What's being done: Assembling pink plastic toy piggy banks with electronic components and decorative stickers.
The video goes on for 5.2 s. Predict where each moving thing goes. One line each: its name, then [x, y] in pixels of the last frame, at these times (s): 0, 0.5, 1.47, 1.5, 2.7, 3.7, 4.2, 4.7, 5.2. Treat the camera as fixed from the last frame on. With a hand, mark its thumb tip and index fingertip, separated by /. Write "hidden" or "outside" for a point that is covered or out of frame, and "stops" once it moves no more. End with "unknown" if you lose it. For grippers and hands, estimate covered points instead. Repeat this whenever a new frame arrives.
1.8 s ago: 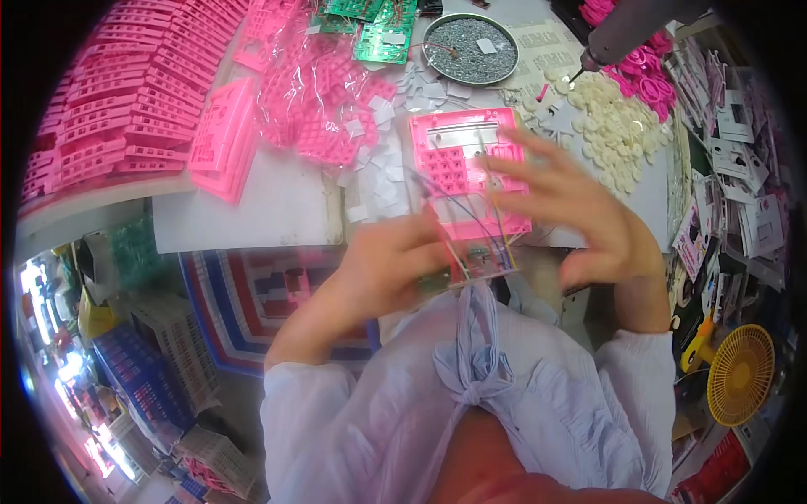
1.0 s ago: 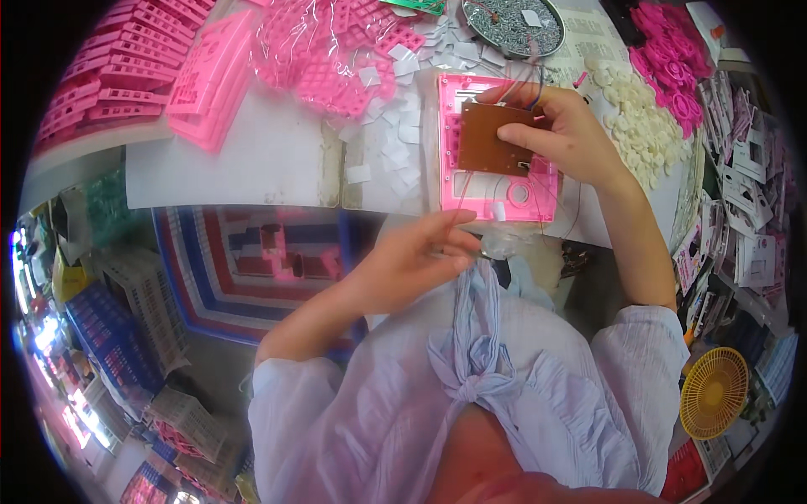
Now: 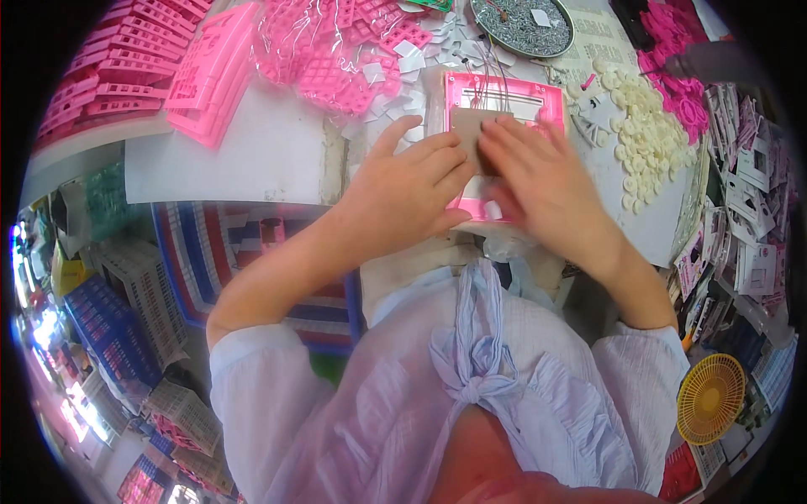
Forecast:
gray electric screwdriver: [712, 60] [711, 56] [735, 205] [736, 222] [632, 110] [654, 142] [618, 165] [656, 162] [658, 146]
left hand: [458, 213]/[469, 168] [509, 81]/[507, 71] [507, 170]/[519, 160] [504, 179]/[517, 170] [480, 168]/[478, 162] [521, 16]/[514, 15] [524, 44]/[510, 37] [472, 177]/[468, 168] [478, 166]/[462, 157]

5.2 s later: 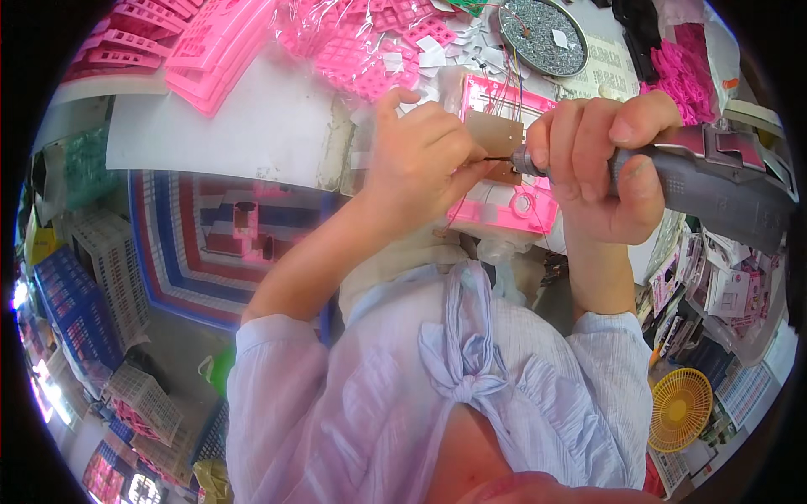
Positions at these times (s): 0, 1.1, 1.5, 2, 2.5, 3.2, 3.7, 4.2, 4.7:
gray electric screwdriver: [675, 176] [608, 50] hidden hidden hidden hidden hidden hidden hidden
left hand: [485, 169]/[473, 159] [474, 201]/[468, 186] [468, 171]/[467, 181] [474, 182]/[479, 171] [457, 175]/[469, 168] [471, 176]/[481, 168] [468, 178]/[476, 171] stops
right hand: [645, 179]/[621, 131] [542, 61]/[560, 11] [495, 178]/[481, 151] [497, 176]/[501, 167] stops

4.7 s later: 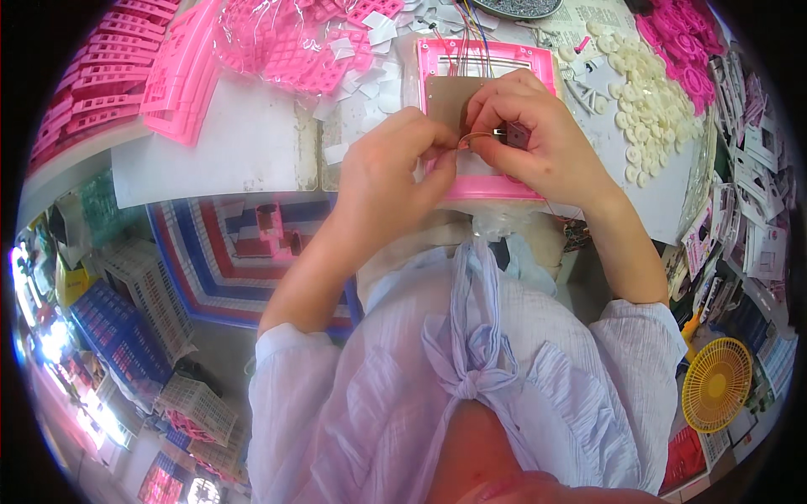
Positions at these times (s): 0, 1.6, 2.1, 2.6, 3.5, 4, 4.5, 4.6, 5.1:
left hand: [445, 155]/[450, 143] [453, 156]/[462, 136] [398, 142]/[390, 114] [440, 98]/[451, 122] [446, 195]/[460, 164] [478, 210]/[494, 193] [470, 207]/[487, 194] stops
right hand: [478, 145]/[487, 135] [481, 180]/[474, 162] [485, 187]/[471, 164] [475, 211]/[451, 166] [525, 149]/[518, 134] [545, 200]/[547, 186] [544, 201]/[540, 184] [551, 199]/[543, 180] [554, 210]/[549, 193]

